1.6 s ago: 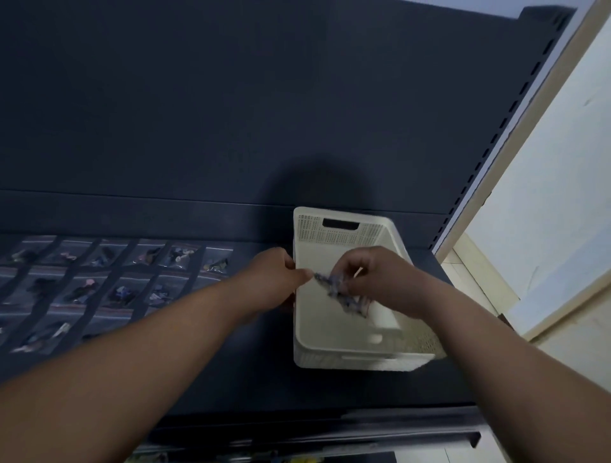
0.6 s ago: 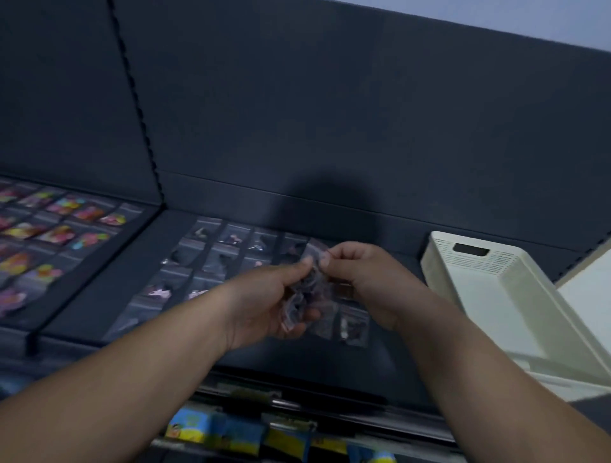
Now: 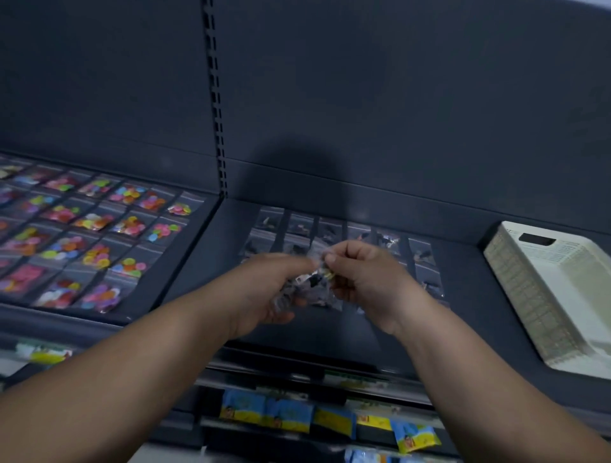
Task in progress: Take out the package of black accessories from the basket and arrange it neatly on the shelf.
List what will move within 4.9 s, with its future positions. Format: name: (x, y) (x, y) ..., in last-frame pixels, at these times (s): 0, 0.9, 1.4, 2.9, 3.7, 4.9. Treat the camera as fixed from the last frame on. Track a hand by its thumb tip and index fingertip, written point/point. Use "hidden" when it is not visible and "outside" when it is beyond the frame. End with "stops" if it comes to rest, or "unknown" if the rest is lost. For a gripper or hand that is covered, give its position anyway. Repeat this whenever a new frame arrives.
clear packet of black accessories: (321, 286) (282, 313) (284, 324) (283, 337) stops
clear packet of black accessories: hidden hidden hidden (328, 302) (336, 296) (328, 336)
clear packet of black accessories: (289, 294) (216, 277) (225, 283) hidden hidden (299, 293)
left hand: (320, 263)/(320, 271) (232, 250)/(235, 256) (251, 255)/(250, 265) (324, 305)/(321, 301) (333, 304)/(323, 305) (293, 290)/(307, 274)
right hand: (322, 257)/(324, 260) (289, 309)/(290, 309) (290, 322)/(295, 321) (332, 286)/(333, 288) (338, 290)/(341, 295) (333, 327)/(340, 325)

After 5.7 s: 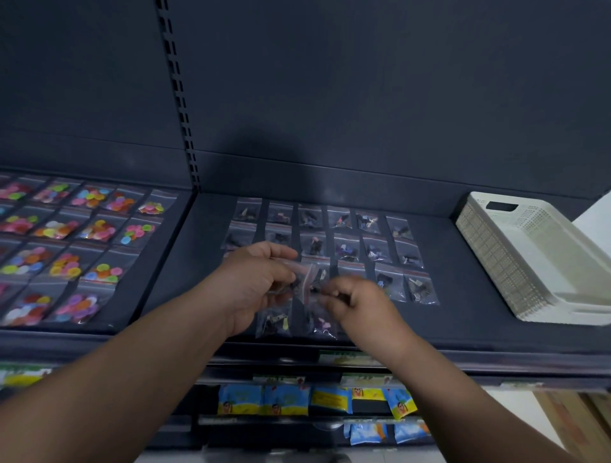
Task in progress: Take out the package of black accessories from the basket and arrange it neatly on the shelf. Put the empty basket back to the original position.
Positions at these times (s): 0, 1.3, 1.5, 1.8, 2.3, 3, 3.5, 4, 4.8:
cream plastic basket: (535, 258) (535, 258) (535, 258) (535, 258) (535, 258) (535, 258) (535, 258) (541, 265) (607, 281)
clear packet of black accessories: (303, 282) (376, 301) (368, 311) (367, 315) (366, 318) (379, 333) hidden hidden hidden
left hand: (293, 279)/(302, 260) (339, 292)/(339, 284) (328, 301)/(332, 288) (332, 307)/(335, 294) (335, 314)/(334, 306) (427, 274)/(422, 247) (531, 254)/(511, 226) (527, 224)/(512, 200) (561, 199)/(572, 202)
right hand: (317, 294)/(316, 299) (377, 301)/(382, 301) (368, 311)/(379, 310) (368, 307)/(359, 297) (363, 324)/(354, 317) (462, 292)/(457, 269) (610, 285)/outside (580, 289)/(604, 295) outside

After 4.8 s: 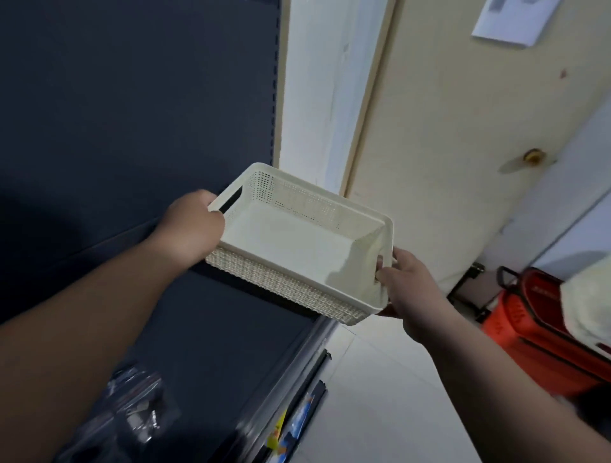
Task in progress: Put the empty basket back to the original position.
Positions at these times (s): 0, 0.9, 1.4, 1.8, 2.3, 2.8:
cream plastic basket: (301, 243) outside outside outside outside outside
left hand: (214, 210)/(227, 205) (604, 268)/(606, 269) outside outside outside outside
right hand: (381, 276)/(366, 252) outside outside outside outside outside

